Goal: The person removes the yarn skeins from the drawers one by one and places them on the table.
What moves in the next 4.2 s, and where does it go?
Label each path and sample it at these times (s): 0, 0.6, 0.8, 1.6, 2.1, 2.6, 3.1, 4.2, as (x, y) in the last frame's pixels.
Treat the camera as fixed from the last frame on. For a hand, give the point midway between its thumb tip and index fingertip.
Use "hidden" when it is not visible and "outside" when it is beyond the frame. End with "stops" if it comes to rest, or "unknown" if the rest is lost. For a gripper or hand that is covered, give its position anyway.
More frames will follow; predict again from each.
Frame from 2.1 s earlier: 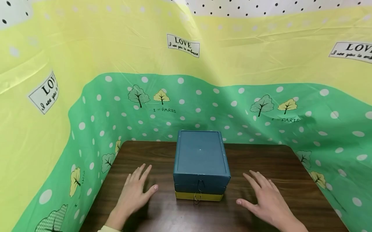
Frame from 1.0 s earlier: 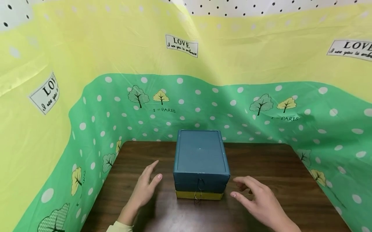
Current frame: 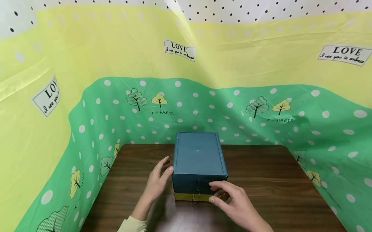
blue plastic drawer with loop pull: (199, 180) (199, 180) (199, 180) (199, 186) (199, 193) (199, 200) (200, 209) (199, 212)
right hand: (216, 193) (207, 193) (204, 194) (204, 202) (205, 212) (206, 220) (207, 229) (218, 224)

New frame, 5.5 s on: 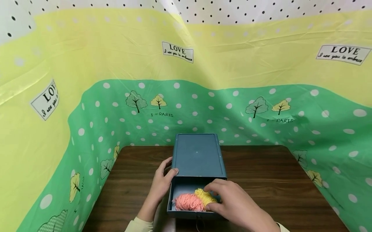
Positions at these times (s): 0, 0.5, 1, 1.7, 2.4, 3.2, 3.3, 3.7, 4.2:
yellow yarn skein: (207, 198) (206, 198) (206, 196) (214, 188) (234, 175) (242, 181) (243, 182) (243, 187) (245, 191)
right hand: (209, 202) (207, 204) (209, 198) (217, 186) (239, 172) (247, 177) (247, 179) (246, 184) (249, 188)

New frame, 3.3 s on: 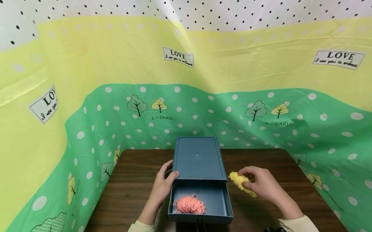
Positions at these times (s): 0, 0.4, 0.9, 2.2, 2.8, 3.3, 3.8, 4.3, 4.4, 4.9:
yellow yarn skein: (242, 183) (242, 188) (245, 193) (241, 194) stops
right hand: (247, 181) (246, 187) (249, 191) (250, 184) (245, 177) (234, 180) (224, 183) (212, 191) (210, 192) (202, 199)

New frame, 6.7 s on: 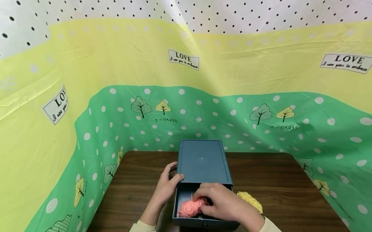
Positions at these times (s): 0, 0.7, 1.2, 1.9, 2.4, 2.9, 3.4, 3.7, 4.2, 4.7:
pink yarn skein: (192, 208) (200, 202) (209, 200) (227, 195) (244, 184) (256, 182) (260, 187) (262, 192) (263, 198) (265, 198)
right hand: (201, 207) (209, 202) (220, 200) (240, 196) (259, 187) (270, 185) (273, 190) (276, 195) (276, 201) (278, 201)

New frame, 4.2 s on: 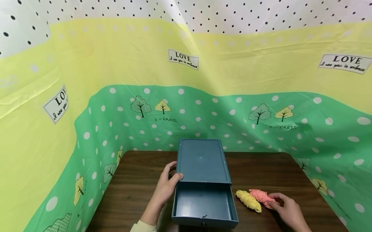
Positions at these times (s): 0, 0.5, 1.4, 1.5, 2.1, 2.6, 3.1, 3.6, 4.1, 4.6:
right hand: (275, 200) (276, 200) (272, 200) (269, 198) (255, 201) (243, 216) (237, 231) outside outside outside

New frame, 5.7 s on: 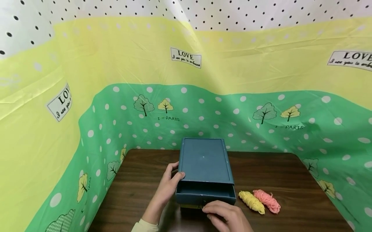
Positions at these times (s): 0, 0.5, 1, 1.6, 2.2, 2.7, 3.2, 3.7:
blue plastic drawer with loop pull: (206, 198) (206, 191) (206, 188) stops
right hand: (211, 216) (212, 207) (212, 200) (218, 204) (212, 210) (207, 211) (209, 213) (209, 222)

